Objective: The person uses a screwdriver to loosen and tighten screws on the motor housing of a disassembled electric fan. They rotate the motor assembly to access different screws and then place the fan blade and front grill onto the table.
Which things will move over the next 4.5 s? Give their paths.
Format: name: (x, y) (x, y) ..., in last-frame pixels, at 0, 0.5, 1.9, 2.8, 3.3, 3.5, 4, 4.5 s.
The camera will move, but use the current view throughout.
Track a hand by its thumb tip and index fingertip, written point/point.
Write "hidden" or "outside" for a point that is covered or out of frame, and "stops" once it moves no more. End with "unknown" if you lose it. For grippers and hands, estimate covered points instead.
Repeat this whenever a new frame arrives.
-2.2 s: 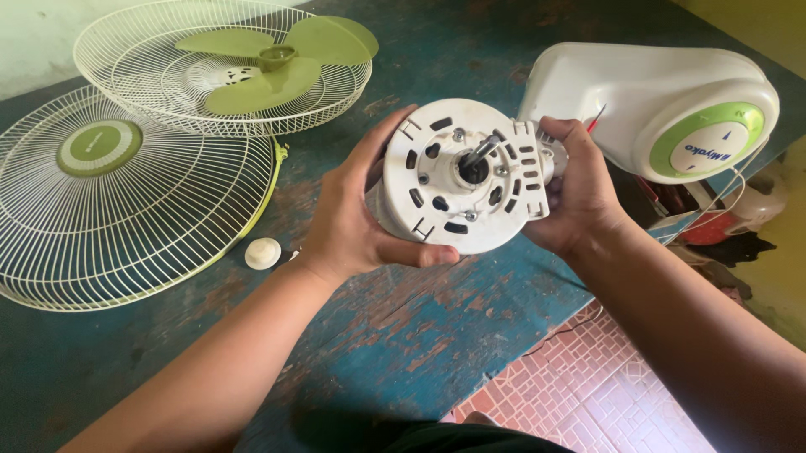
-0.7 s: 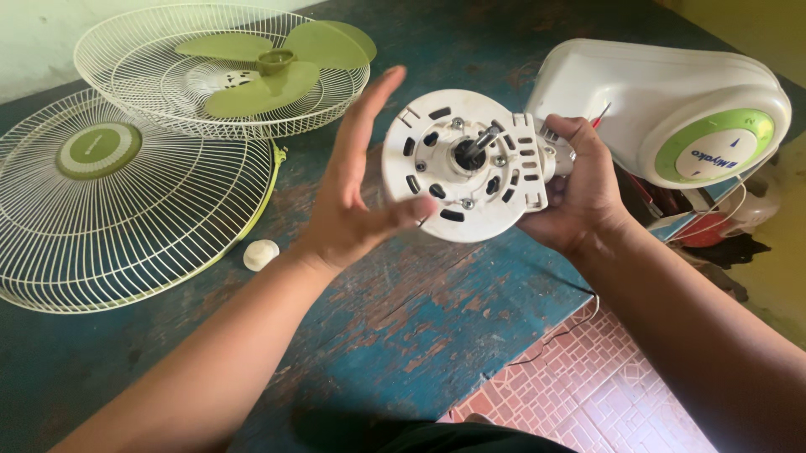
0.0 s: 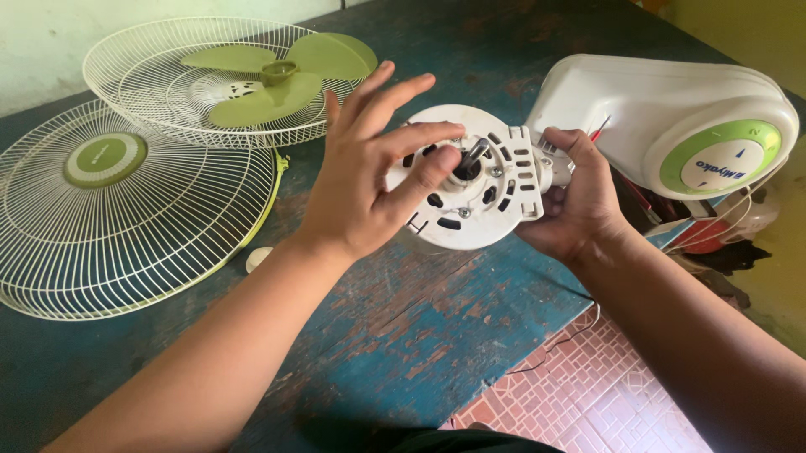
white fan motor assembly with base: (466, 171) (464, 170) (452, 245) (478, 217) (490, 222) (492, 221) (506, 194) (500, 192)
red screwdriver with clear handle: (596, 135) (591, 132) (540, 152) (536, 166) (539, 169) (542, 169) (566, 165) (546, 201)
left hand: (456, 166)/(457, 138) (368, 93)/(401, 108) (522, 186)/(508, 186) (492, 126)/(491, 149) (512, 143)/(508, 163) (493, 123)/(498, 150) (466, 98)/(481, 119) (457, 101)/(477, 120)
right hand: (554, 132)/(509, 139) (551, 130)/(508, 139) (517, 154)/(494, 185) (529, 211)/(476, 203) (518, 202)/(481, 203) (520, 200)/(489, 200) (530, 199)/(521, 176) (495, 212)/(529, 220)

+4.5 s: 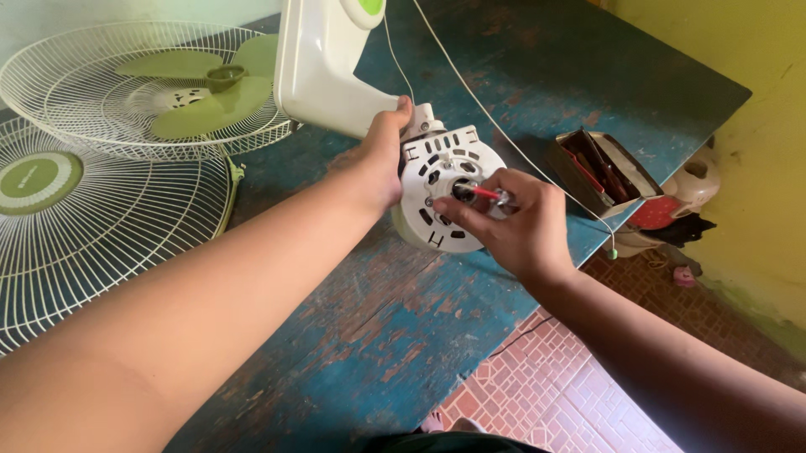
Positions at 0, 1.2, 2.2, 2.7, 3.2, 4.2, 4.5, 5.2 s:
white fan motor assembly with base: (453, 189) (464, 185) (432, 194) (423, 197) (429, 201) (440, 199) stops
red screwdriver with clear handle: (496, 196) (524, 202) (512, 206) (501, 216) (504, 219) (514, 191) stops
left hand: (405, 99)/(427, 117) (449, 137)/(447, 127) (416, 153)/(412, 142) (405, 157)/(400, 147) (413, 159)/(400, 144) (421, 158)/(392, 142) stops
right hand: (447, 211)/(481, 216) (488, 191)/(519, 178) (519, 223)/(502, 223) (510, 227)/(516, 217) (512, 230)/(518, 223) (521, 205)/(512, 184) (518, 212)/(509, 191) (518, 211)/(511, 188)

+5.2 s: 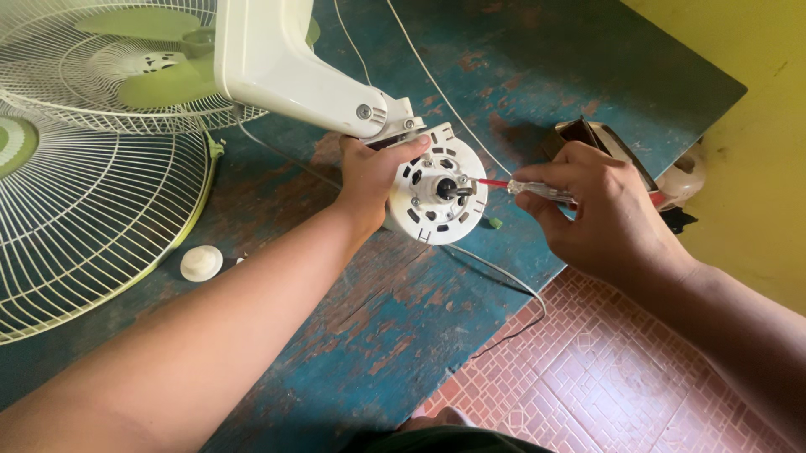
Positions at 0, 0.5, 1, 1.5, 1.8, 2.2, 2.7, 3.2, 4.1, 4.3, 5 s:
red screwdriver with clear handle: (516, 187) (518, 186) (518, 188) (508, 175) (502, 173) (506, 175) (509, 175) (512, 174) (509, 173) (511, 172) (504, 187)
left hand: (424, 141)/(391, 123) (424, 141)/(389, 122) (426, 140)/(385, 125) (427, 143)/(387, 123) (428, 144)/(387, 123) (428, 142)/(388, 121) (428, 144)/(387, 123) (430, 147)/(398, 120) (428, 147)/(409, 124) (428, 138)/(408, 122) (348, 101)/(362, 119)
right hand: (521, 203)/(516, 179) (524, 204)/(519, 179) (526, 205)/(516, 181) (519, 185)/(502, 136) (507, 178)/(513, 155) (529, 183)/(544, 159) (548, 177)/(568, 138) (546, 170)/(553, 142) (529, 185)/(536, 155) (541, 178)/(538, 149) (528, 189)/(565, 211)

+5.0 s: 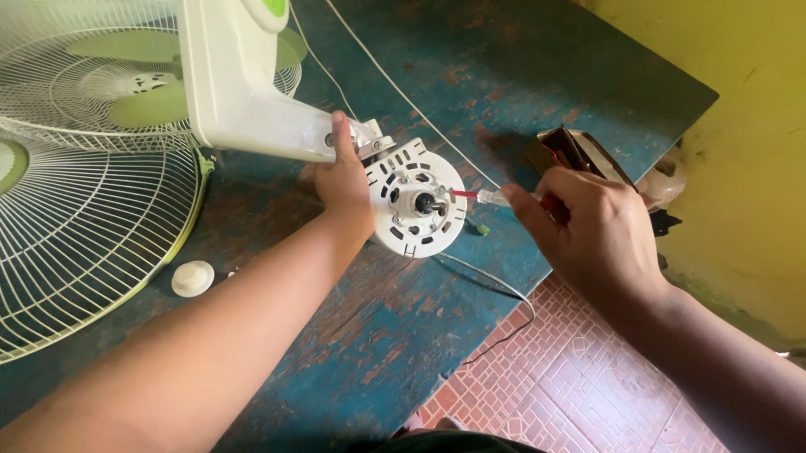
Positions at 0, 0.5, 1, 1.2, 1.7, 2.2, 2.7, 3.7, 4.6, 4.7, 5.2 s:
white fan motor assembly with base: (419, 201) (417, 204) (414, 207) (411, 211) (405, 211) (400, 216) (407, 222) (401, 222) (414, 214) stops
red screwdriver with clear handle: (489, 196) (532, 182) (464, 165) (485, 168) (474, 167) (466, 174) (398, 126) (442, 108) (464, 156) (469, 154) (488, 194)
left hand: (336, 115)/(351, 133) (337, 117)/(344, 132) (336, 114)/(339, 125) (337, 118)/(341, 127) (345, 103)/(346, 136) (339, 105)/(346, 139) (359, 103)/(357, 125) (365, 112)/(377, 128) (375, 105)/(387, 127) (375, 104)/(386, 124) (369, 105)/(378, 124)
right hand: (511, 198)/(548, 218) (560, 196)/(540, 203) (448, 176)/(433, 182) (447, 181)/(432, 187) (440, 188)/(429, 189) (440, 187)/(428, 199) (399, 142)/(401, 169) (404, 121)/(409, 140) (438, 211)/(446, 185) (439, 212)/(442, 185) (498, 205)/(487, 218)

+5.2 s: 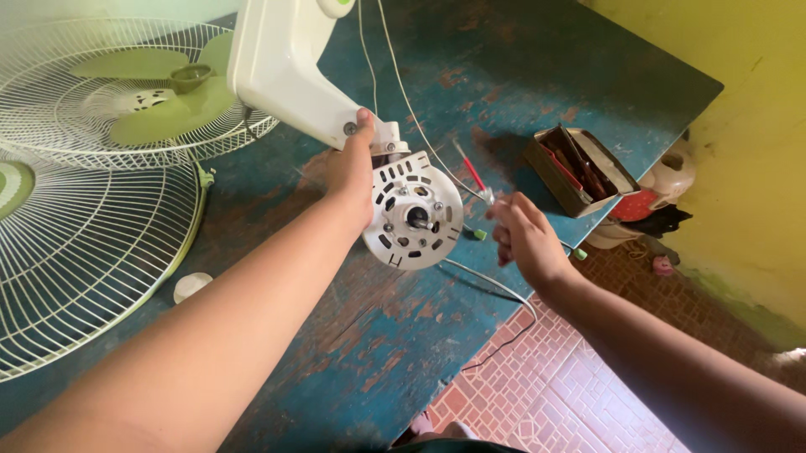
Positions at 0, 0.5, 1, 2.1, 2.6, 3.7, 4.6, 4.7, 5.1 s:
red screwdriver with clear handle: (486, 194) (491, 230) (492, 229) (486, 208) (487, 208) (485, 198) stops
left hand: (363, 112)/(374, 129) (352, 110)/(349, 135) (351, 112)/(350, 127) (365, 113)/(367, 125) (368, 110)/(361, 127) stops
right hand: (496, 205)/(486, 218) (507, 243)/(506, 235) (509, 240)/(508, 234) (490, 217)/(514, 204) (495, 207)/(521, 204) (497, 193)/(505, 191) (502, 206)/(522, 172) (494, 206)/(504, 185) (505, 195)/(509, 167)

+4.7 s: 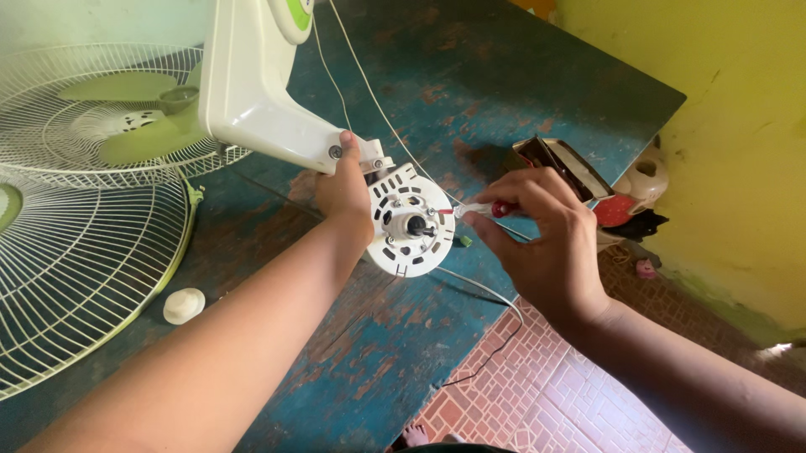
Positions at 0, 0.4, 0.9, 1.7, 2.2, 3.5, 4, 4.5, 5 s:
right hand: (472, 219)/(481, 198) (483, 208)/(485, 182) (489, 202)/(515, 173) (490, 202)/(491, 180) (492, 209)/(491, 193) (486, 209)/(490, 194) (496, 211)/(483, 196) (484, 224)/(476, 203) (489, 213)/(487, 184)

